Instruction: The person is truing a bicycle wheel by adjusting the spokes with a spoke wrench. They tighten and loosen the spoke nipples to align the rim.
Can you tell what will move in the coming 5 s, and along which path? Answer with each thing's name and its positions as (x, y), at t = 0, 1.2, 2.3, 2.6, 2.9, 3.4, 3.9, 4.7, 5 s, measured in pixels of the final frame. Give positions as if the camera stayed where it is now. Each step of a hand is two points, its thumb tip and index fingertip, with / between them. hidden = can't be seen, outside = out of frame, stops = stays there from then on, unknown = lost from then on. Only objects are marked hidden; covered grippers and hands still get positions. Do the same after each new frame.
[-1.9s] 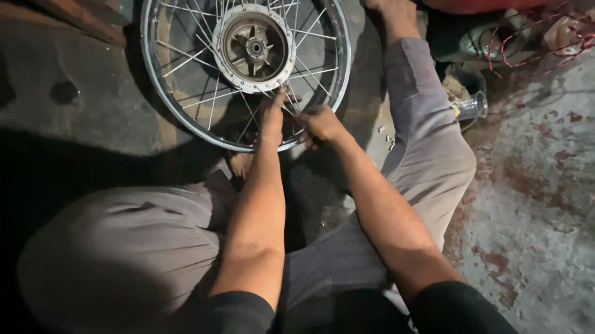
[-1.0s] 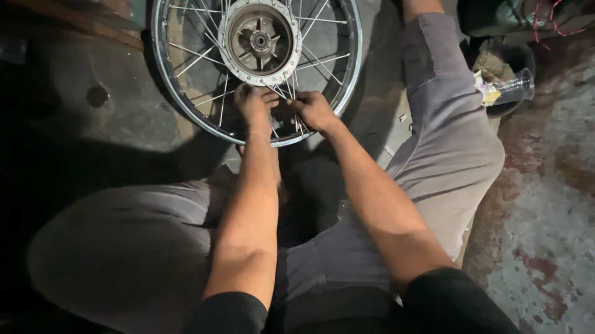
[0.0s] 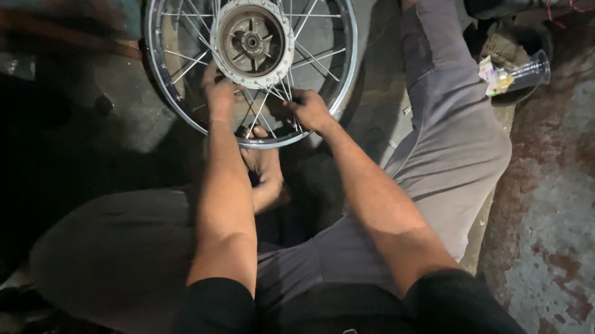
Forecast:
spoked metal wheel: (252, 43) (252, 42) (252, 41) (252, 40) (252, 40) (251, 47) (247, 55) stops
left hand: (232, 69)/(220, 50) (263, 83)/(250, 94) (271, 86)/(271, 89) (234, 86)/(225, 79) (273, 91)/(253, 83) (284, 101)/(281, 96) (299, 100)/(294, 96) (297, 101)/(290, 99) (296, 101)/(292, 88)
right hand: (283, 102)/(281, 99) (275, 96)/(271, 97) (276, 108)/(287, 105) (271, 111)/(284, 107) (275, 122)/(281, 113) (324, 89)/(349, 86) (319, 70)/(334, 50) (308, 102)/(311, 96) (310, 103)/(311, 97)

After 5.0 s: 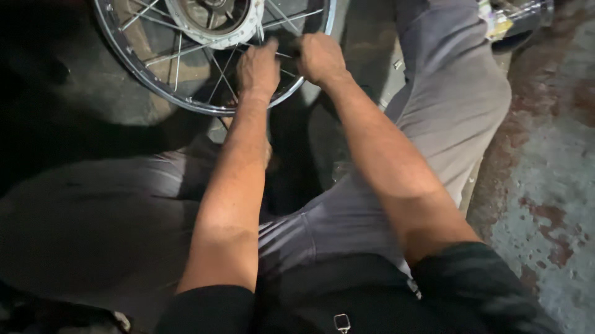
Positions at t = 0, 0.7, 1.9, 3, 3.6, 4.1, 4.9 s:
spoked metal wheel: (215, 5) outside outside outside outside stops
small metal spoke nipple: hidden hidden (395, 66) (390, 67) (370, 46) (367, 48) (372, 45)
left hand: (278, 58)/(273, 42) (277, 62)/(279, 67) (336, 36)/(323, 46) (345, 41)/(342, 37) (344, 45)/(342, 43) (349, 39)/(343, 38) (348, 39)/(350, 36)
right hand: (294, 59)/(295, 51) (556, 124)/(551, 130) (386, 62)/(399, 59) (392, 67)/(391, 60) (371, 47)/(366, 43) (362, 48)/(363, 45) (359, 50)/(363, 46)

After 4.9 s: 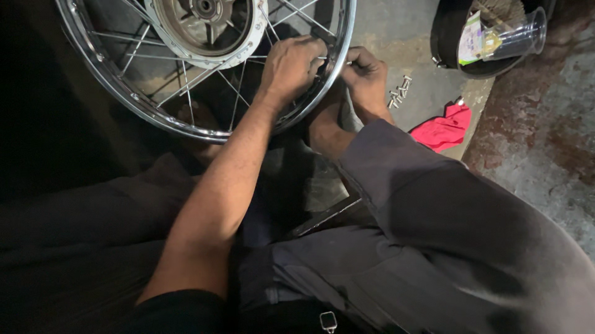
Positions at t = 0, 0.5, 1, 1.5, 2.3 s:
spoked metal wheel: (205, 9) (205, 11) (203, 5) outside outside
left hand: (321, 58)/(323, 54) (318, 61)/(322, 55) (323, 57)/(320, 54) (315, 58)/(316, 55) (316, 52)/(316, 31)
right hand: (334, 66)/(339, 62) (339, 65)/(343, 57) (336, 65)/(341, 56) (331, 62)/(329, 58) (325, 20)/(315, 16)

